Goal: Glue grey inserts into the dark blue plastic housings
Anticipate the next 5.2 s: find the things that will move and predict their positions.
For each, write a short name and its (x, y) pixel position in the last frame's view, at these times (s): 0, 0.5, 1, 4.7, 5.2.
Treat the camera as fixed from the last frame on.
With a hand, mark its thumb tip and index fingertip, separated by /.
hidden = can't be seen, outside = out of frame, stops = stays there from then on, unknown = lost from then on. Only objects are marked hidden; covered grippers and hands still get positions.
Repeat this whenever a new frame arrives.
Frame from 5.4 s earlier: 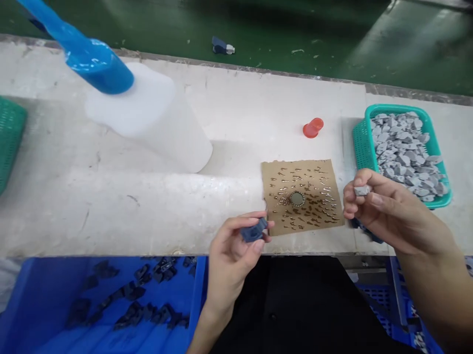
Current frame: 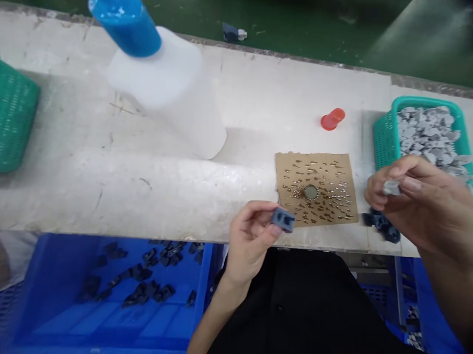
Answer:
dark blue plastic housing: (283, 219) (280, 205) (287, 218) (268, 9) hidden
small grey insert: (391, 187) (346, 193) (317, 197) (274, 17) hidden
dark blue plastic housing: hidden hidden hidden (233, 260) (289, 216)
small grey insert: hidden hidden hidden (420, 177) (363, 187)
left hand: (287, 224)/(279, 210) (269, 206)/(279, 204) (270, 210)/(274, 213) (251, 272)/(231, 254) (304, 231)/(295, 211)

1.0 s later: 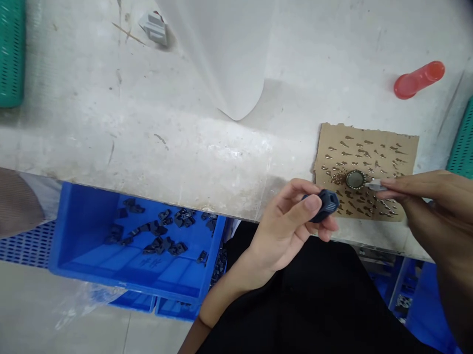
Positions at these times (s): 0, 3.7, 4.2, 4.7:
small grey insert: (375, 185) outside hidden hidden
dark blue plastic housing: hidden (265, 246) (347, 205) (317, 201)
small grey insert: hidden outside (441, 181) (376, 182)
left hand: (321, 194)/(316, 196) (287, 264)/(260, 237) (366, 228)/(361, 201) (342, 237)/(331, 198)
right hand: (385, 194)/(383, 186) outside unknown

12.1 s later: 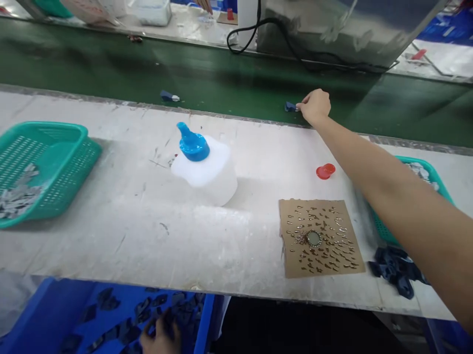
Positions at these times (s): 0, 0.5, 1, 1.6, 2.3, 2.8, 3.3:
dark blue plastic housing: (290, 106) (281, 109) (281, 109) (281, 109) hidden hidden hidden
small grey insert: (299, 107) (288, 110) (288, 110) (288, 110) hidden hidden hidden
dark blue plastic housing: hidden hidden hidden (309, 260) (299, 245) (304, 252) (317, 273)
small grey insert: hidden hidden (414, 196) (355, 236) (346, 246) (338, 243) (331, 241)

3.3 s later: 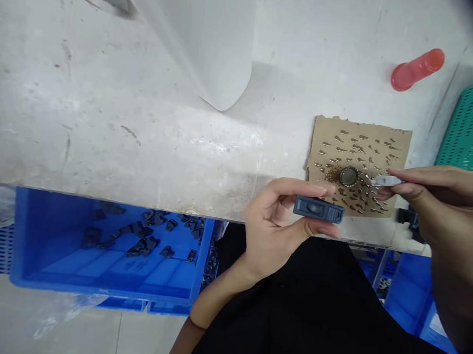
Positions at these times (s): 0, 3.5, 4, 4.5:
left hand: (351, 241)/(333, 196) (191, 208)/(183, 211) unknown
right hand: (394, 185)/(396, 171) outside outside outside

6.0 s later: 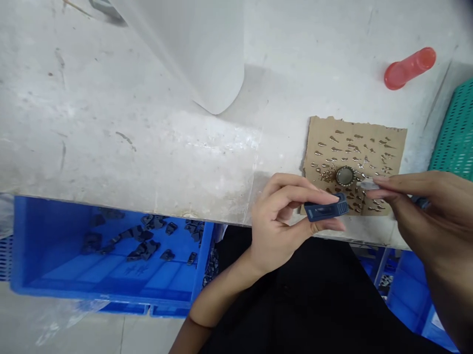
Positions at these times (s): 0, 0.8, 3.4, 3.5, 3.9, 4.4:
small grey insert: (369, 184) (348, 180) hidden hidden hidden hidden
dark blue plastic housing: hidden hidden hidden hidden (290, 232) (338, 207)
small grey insert: hidden hidden hidden hidden outside (430, 182)
left hand: (347, 237)/(339, 205) (346, 230)/(333, 196) unknown
right hand: (377, 192)/(380, 187) (367, 198)/(365, 188) outside outside outside (422, 191)/(414, 175)

